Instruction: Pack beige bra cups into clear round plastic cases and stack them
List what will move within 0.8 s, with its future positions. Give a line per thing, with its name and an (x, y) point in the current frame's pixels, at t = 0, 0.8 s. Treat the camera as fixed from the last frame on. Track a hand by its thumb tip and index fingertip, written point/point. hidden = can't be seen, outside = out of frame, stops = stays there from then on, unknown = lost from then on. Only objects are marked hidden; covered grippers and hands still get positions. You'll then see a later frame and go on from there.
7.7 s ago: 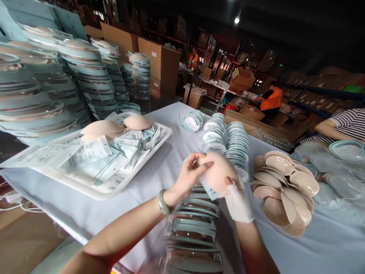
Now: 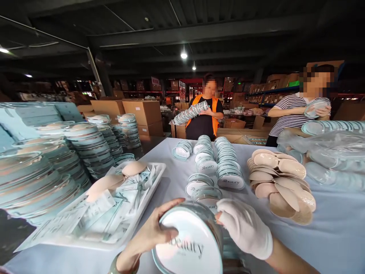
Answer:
clear round case with beauty label: (188, 240) (210, 213)
left hand: (179, 235)/(186, 203) (211, 224)/(205, 197)

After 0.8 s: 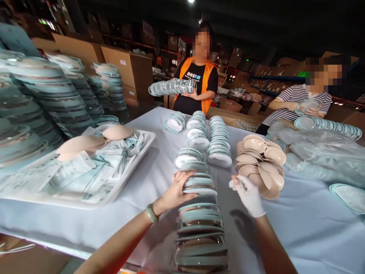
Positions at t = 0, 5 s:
left hand: (197, 194)/(195, 171) (165, 236)/(177, 224)

